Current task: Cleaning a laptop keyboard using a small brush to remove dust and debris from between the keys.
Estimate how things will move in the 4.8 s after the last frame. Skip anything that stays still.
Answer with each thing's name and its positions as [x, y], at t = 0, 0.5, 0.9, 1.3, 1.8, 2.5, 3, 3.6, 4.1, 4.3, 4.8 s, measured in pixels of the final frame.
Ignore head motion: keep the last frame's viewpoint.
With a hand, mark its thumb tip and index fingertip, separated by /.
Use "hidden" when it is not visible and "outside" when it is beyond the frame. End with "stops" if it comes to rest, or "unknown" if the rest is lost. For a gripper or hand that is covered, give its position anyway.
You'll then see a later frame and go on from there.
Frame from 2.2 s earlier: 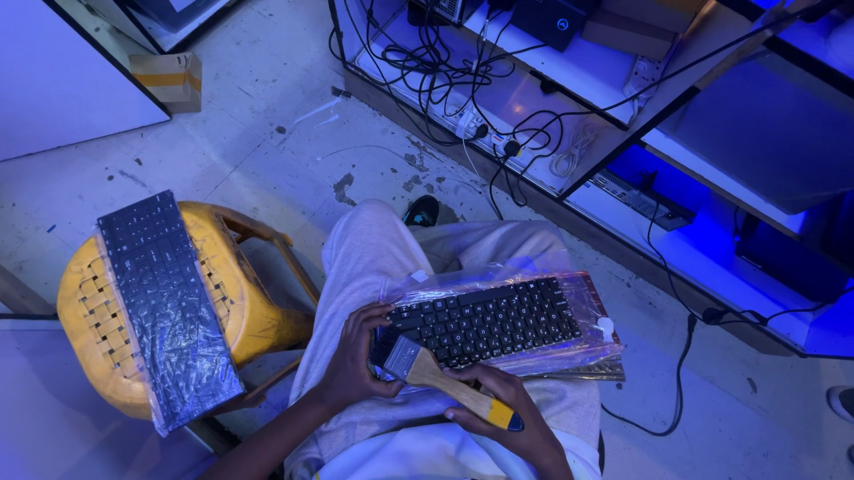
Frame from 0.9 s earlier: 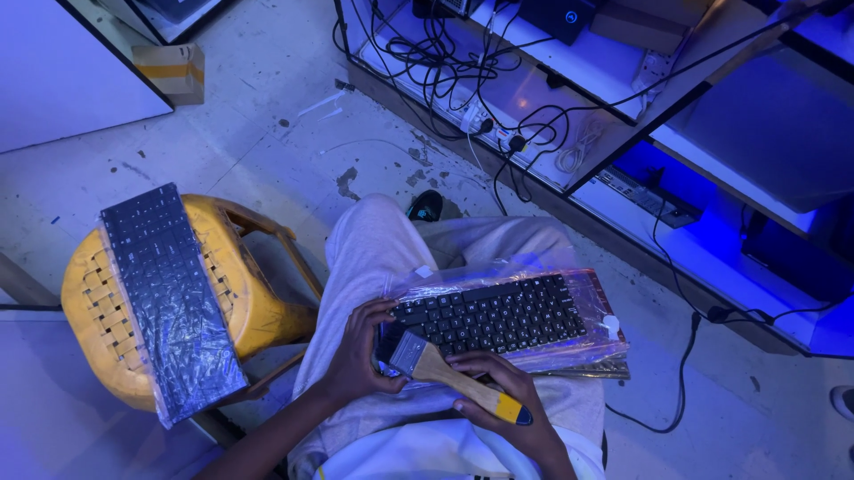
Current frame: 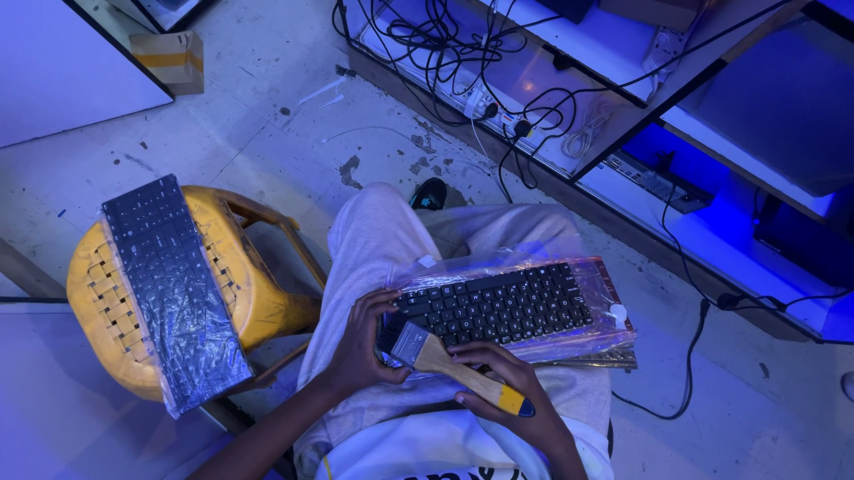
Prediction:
wooden paintbrush with yellow band: [451, 367] [451, 366] [457, 363] [477, 339] [459, 350] [466, 345] [449, 356] [481, 333] [451, 346] [476, 341] [460, 353]
right hand: [456, 404]/[453, 365] [457, 400]/[454, 361] [470, 391]/[473, 362] [487, 371]/[491, 355] [469, 376]/[472, 363] [466, 371]/[472, 360] [463, 379]/[462, 365] [479, 359]/[483, 344] [449, 376]/[451, 360] [474, 363]/[482, 352] [462, 375]/[466, 363]

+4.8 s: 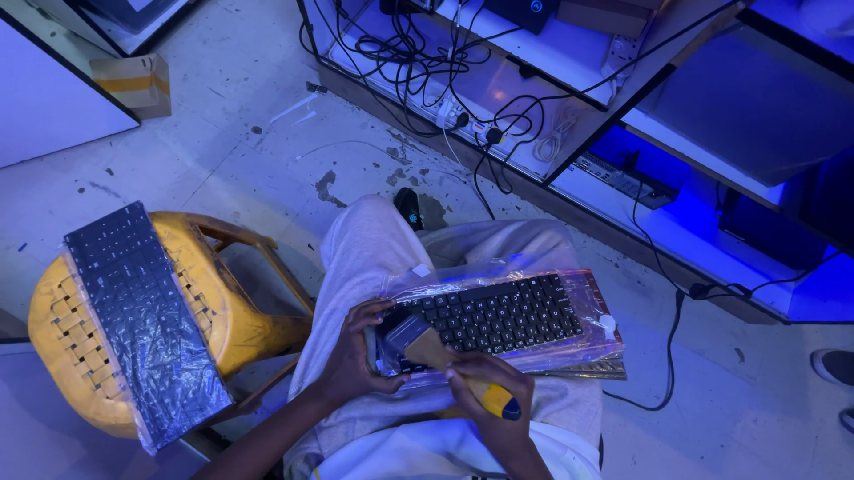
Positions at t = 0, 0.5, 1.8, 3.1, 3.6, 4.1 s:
wooden paintbrush with yellow band: [444, 360] [445, 365] [513, 333] [556, 345] [564, 352] [543, 366]
right hand: [448, 382]/[451, 370] [462, 378]/[459, 368] [525, 352]/[527, 346] [590, 355]/[589, 351] [582, 373]/[584, 356] [566, 391]/[569, 355]

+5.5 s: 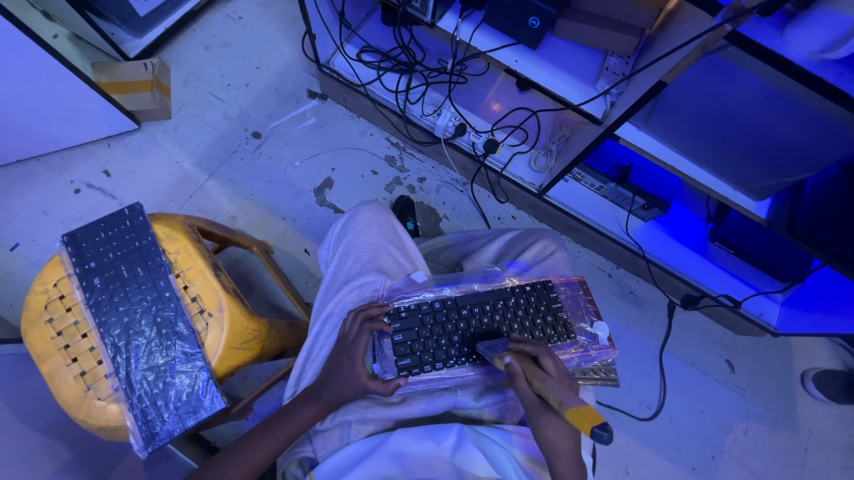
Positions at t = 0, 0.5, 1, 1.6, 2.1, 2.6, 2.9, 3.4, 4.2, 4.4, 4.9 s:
wooden paintbrush with yellow band: [536, 379] [461, 418] [543, 379] [564, 377] [581, 374] [577, 373] stops
right hand: [503, 366]/[500, 356] [421, 412]/[426, 397] [509, 369]/[507, 353] [533, 363]/[545, 344] [550, 359]/[557, 345] [548, 360]/[555, 346] [548, 358]/[562, 341] [546, 358]/[555, 344] [547, 361]/[563, 344] stops

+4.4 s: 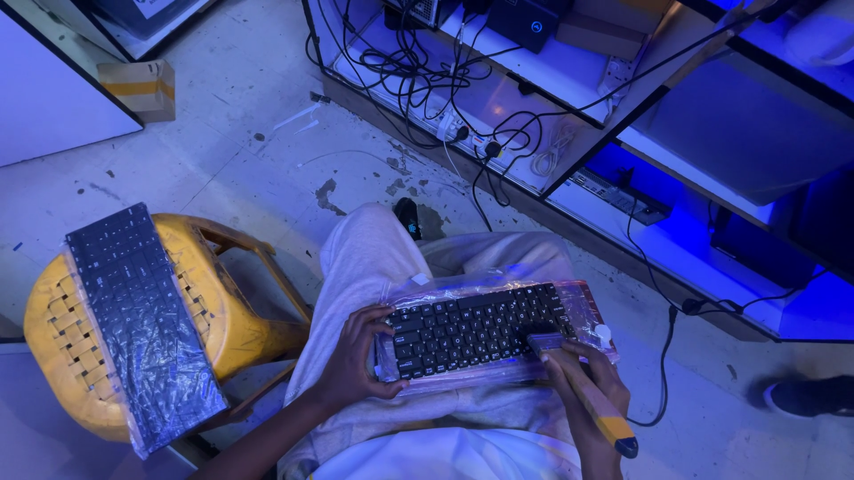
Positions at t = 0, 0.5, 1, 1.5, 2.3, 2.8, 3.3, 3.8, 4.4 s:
wooden paintbrush with yellow band: [575, 380] [575, 379] [574, 378] [572, 377] [570, 378] [463, 418] [593, 382] [470, 421] [575, 375]
right hand: [547, 366]/[567, 348] [548, 366]/[565, 348] [548, 363]/[567, 347] [547, 363]/[560, 349] [545, 365]/[555, 350] [427, 418]/[444, 388] [565, 369]/[587, 355] [434, 410]/[441, 396] [546, 360]/[553, 346]

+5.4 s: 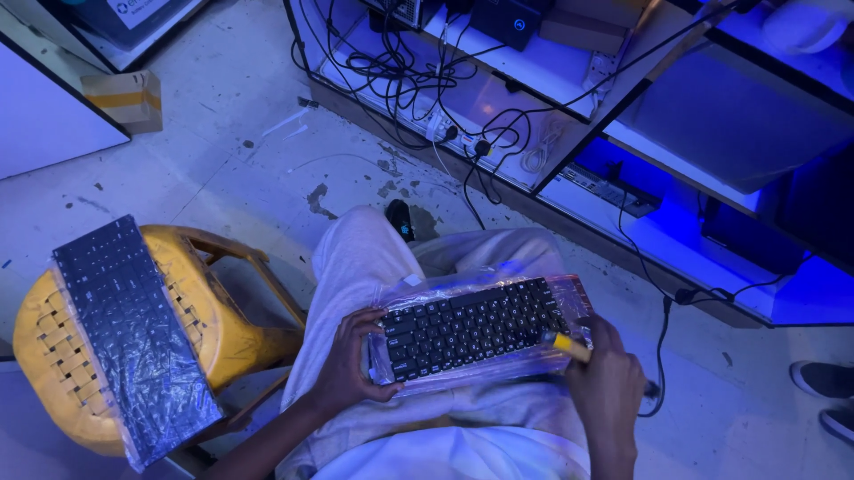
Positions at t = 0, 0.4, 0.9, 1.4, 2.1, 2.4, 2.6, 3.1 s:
wooden paintbrush with yellow band: [594, 361] [592, 347] [586, 346] [581, 352] [604, 359] [614, 364] [616, 372] [639, 375]
right hand: [587, 360]/[595, 324] [584, 355]/[591, 328] [568, 345]/[581, 334] [565, 354]/[580, 345] [585, 356]/[601, 341] [591, 360]/[605, 344] [590, 363]/[609, 352] [618, 364]/[650, 353]

